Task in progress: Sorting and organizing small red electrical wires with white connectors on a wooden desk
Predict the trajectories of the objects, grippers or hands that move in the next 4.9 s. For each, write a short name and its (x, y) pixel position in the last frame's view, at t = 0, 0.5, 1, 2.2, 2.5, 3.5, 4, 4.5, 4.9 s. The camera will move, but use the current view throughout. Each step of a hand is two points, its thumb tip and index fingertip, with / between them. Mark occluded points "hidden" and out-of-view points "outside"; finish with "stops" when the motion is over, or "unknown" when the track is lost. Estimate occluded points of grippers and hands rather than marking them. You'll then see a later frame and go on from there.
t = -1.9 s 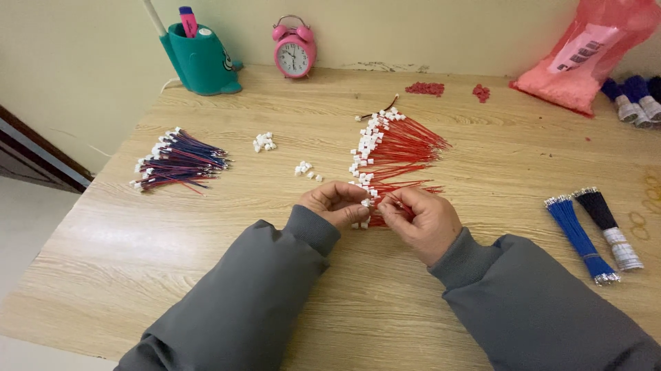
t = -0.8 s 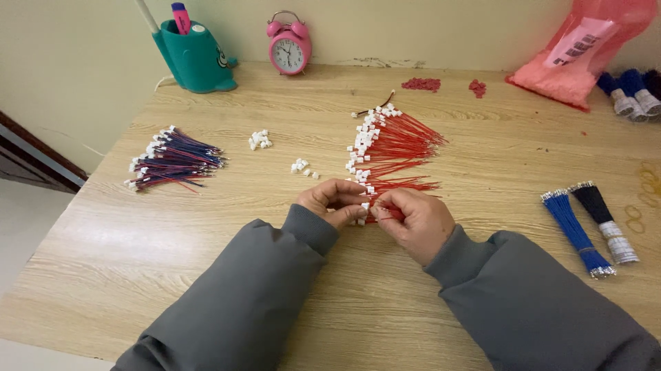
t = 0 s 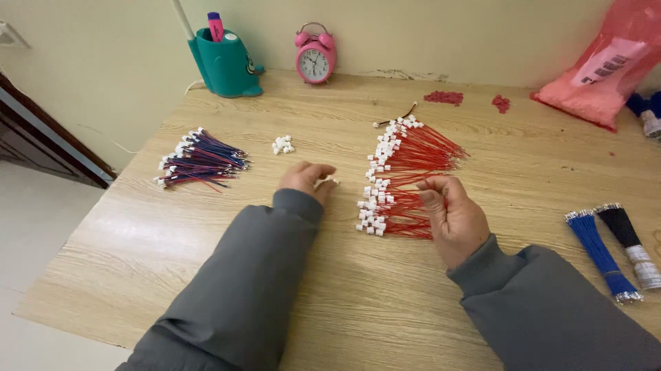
white plastic connector: (337, 182) (360, 194) (386, 207) (383, 205) (383, 203) (384, 206) (388, 208) (390, 205) hidden
white plastic connector: (327, 179) (327, 179) (327, 179) (327, 179) (327, 179) (327, 179) (327, 179) (343, 189) (356, 198)
small bunch of red wires: (426, 192) (421, 205) (412, 216) (416, 216) (416, 216) (414, 219) (406, 224) (414, 211) (420, 209)
left hand: (331, 184)/(331, 170) (337, 184)/(335, 176) (383, 208)/(384, 201) (380, 205)/(385, 200) (377, 199)/(383, 202) (379, 199)/(377, 210) (386, 205)/(384, 213) (330, 178)/(329, 168) (336, 181)/(334, 178)
right hand: (427, 193)/(422, 189) (415, 201)/(411, 203) (400, 214)/(398, 215) (399, 211)/(397, 211) (399, 212)/(399, 212) (397, 220)/(398, 215) (393, 224)/(394, 218) (403, 208)/(403, 213) (409, 203)/(403, 201)

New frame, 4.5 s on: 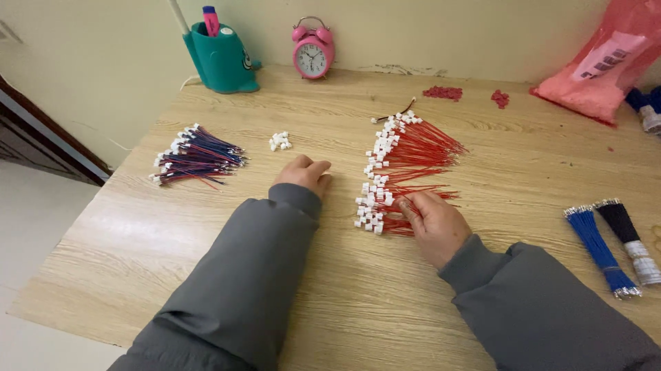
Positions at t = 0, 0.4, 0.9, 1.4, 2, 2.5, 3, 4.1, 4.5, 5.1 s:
white plastic connector: (341, 185) (355, 194) (374, 206) (379, 201) (379, 203) (382, 205) (388, 206) hidden hidden hidden
small bunch of red wires: (413, 207) (419, 205) (412, 216) (413, 218) (410, 219) (410, 220) (404, 224) (409, 217) stops
left hand: (328, 175)/(327, 164) (334, 177)/(332, 175) (372, 194)/(383, 198) (377, 202)/(384, 196) (374, 199)/(378, 199) (375, 200)/(379, 202) (384, 206)/(385, 207) (328, 188)/(332, 177) (338, 186)/(338, 181) (374, 205)/(384, 200)
right hand: (402, 205)/(402, 210) (408, 199)/(402, 197) (397, 209)/(393, 202) (395, 211)/(392, 211) (396, 215)/(396, 213) (396, 216)/(398, 216) (394, 216)/(395, 218) (387, 222)/(400, 195) (388, 216)/(390, 216) (395, 214)/(391, 209)

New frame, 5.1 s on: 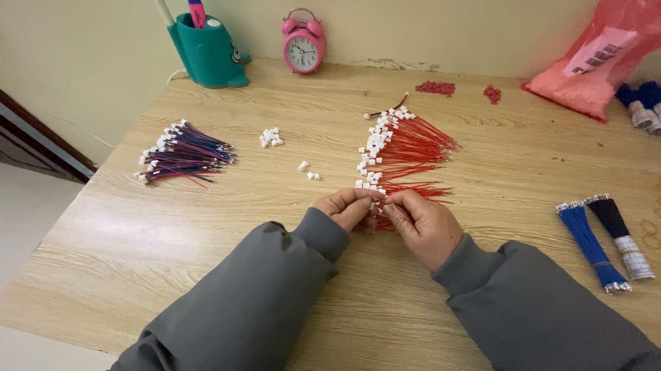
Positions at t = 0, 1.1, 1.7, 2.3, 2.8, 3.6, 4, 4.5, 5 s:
white plastic connector: (317, 176) (317, 176) (317, 176) (317, 176) (317, 176) hidden hidden (373, 206) (370, 200)
left hand: (368, 201)/(378, 195) (376, 201)/(377, 200) (367, 196)/(374, 193) (365, 193)/(370, 192) (370, 198)/(374, 193) (314, 177)/(318, 160) (319, 178)/(317, 175) (373, 205)/(375, 198) (365, 196)/(372, 193)
right hand: (390, 210)/(386, 205) (391, 205)/(386, 206) (393, 200)/(393, 202) (388, 208)/(390, 207) (388, 208)/(391, 208) (401, 197)/(392, 199) (394, 205)/(390, 203) (386, 205)/(382, 204) (387, 207)/(386, 209)

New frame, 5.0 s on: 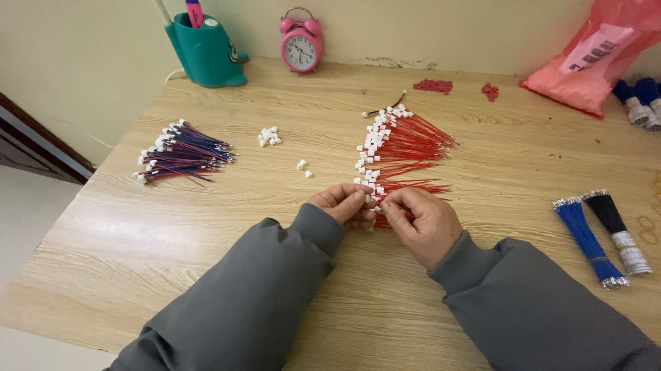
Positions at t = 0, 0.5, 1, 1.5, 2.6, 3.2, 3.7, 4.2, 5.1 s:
white plastic connector: (309, 174) (309, 174) (309, 174) (309, 174) (364, 195) (363, 196) (364, 199) (370, 201) (373, 198)

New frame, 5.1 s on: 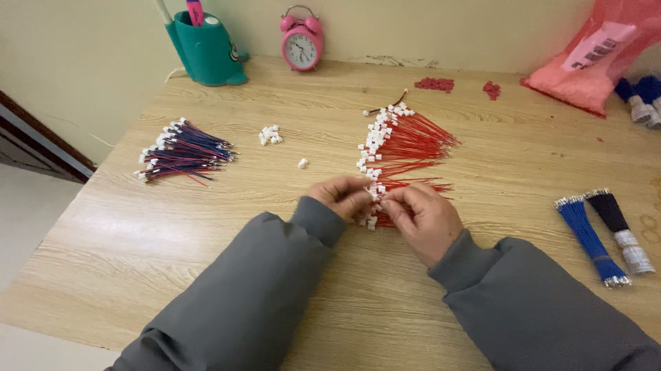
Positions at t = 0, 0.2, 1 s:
white plastic connector: (302, 165) (312, 170) (358, 190)
small bunch of red wires: (403, 207) (410, 194) (403, 211)
left hand: (372, 197)/(371, 185) (309, 163)/(303, 146) (363, 188)/(360, 185)
right hand: (386, 200)/(385, 199) (403, 190)/(396, 186) (380, 207)/(382, 209)

